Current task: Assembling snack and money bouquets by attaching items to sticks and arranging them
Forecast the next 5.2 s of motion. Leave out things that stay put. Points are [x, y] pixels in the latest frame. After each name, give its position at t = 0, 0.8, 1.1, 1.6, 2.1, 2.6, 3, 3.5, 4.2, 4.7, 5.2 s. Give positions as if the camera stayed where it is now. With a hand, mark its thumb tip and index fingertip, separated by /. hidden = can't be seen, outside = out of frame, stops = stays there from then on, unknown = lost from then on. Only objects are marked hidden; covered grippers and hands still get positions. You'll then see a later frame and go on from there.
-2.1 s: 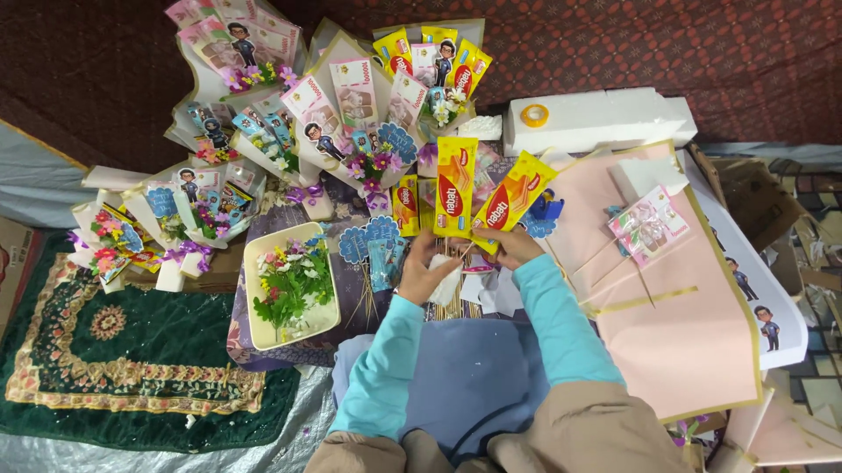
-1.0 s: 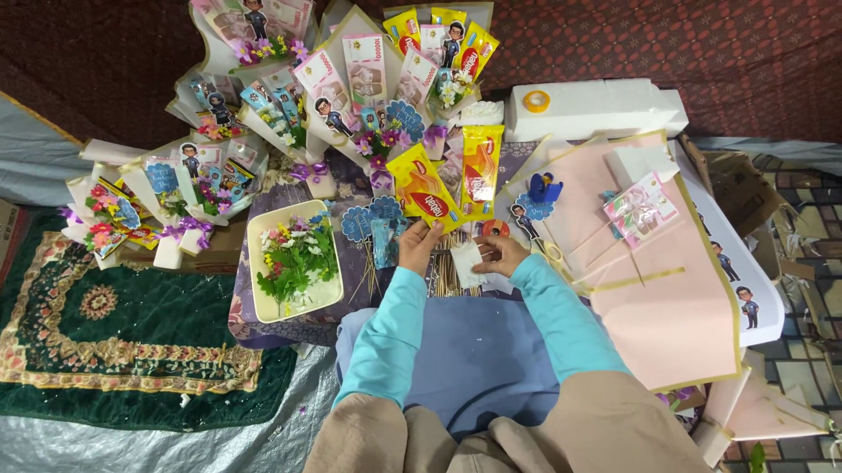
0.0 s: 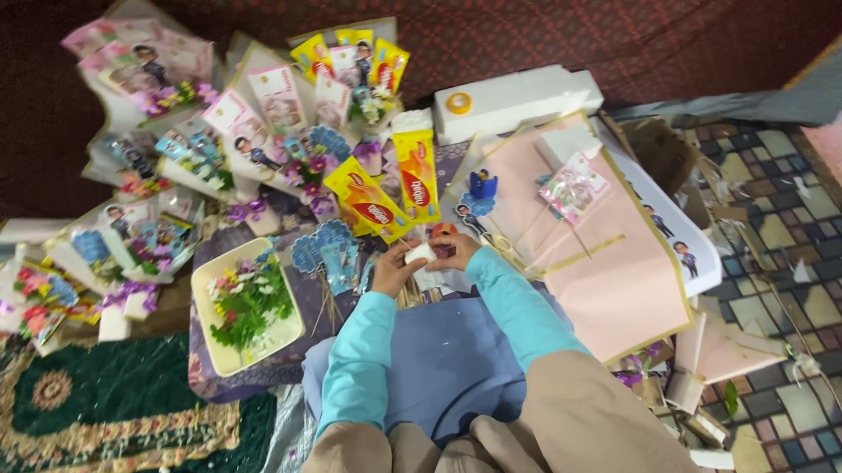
pink banknote on a stick: [571, 184] [572, 174] [530, 149] [472, 154] [461, 158] [460, 158] [455, 157] [439, 168] [446, 177] stops
right hand: [429, 269]/[429, 246] [556, 219]/[554, 212] [485, 195]/[489, 198] [435, 214]/[441, 218] [430, 218]/[435, 221] [426, 219]/[431, 225] [421, 219]/[428, 227] [417, 227]/[423, 236] [418, 233]/[425, 235] [420, 229]/[424, 229] [423, 226]/[426, 225]

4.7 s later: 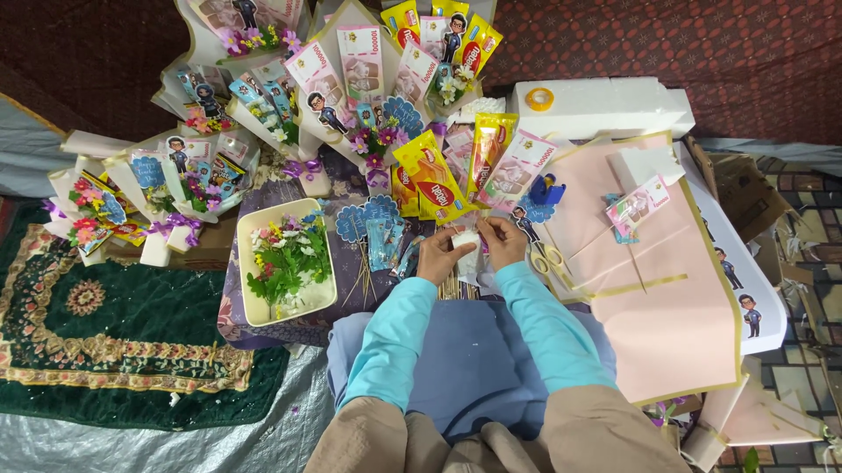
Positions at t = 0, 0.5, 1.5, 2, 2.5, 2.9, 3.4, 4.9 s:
pink banknote on a stick: [517, 169] [523, 171] [530, 171] [530, 167] [527, 171] [534, 176] [517, 160] [538, 174]
pink banknote on a stick: [638, 205] [638, 205] [638, 205] [638, 205] [638, 205] [638, 205] [638, 205] [484, 143]
right hand: [479, 223]/[482, 224] [483, 221]/[486, 220] [495, 217]/[494, 218] [492, 215]/[492, 218] [460, 243]/[469, 218] [470, 245]/[475, 221] [480, 241]/[483, 222] [487, 209]/[491, 208]

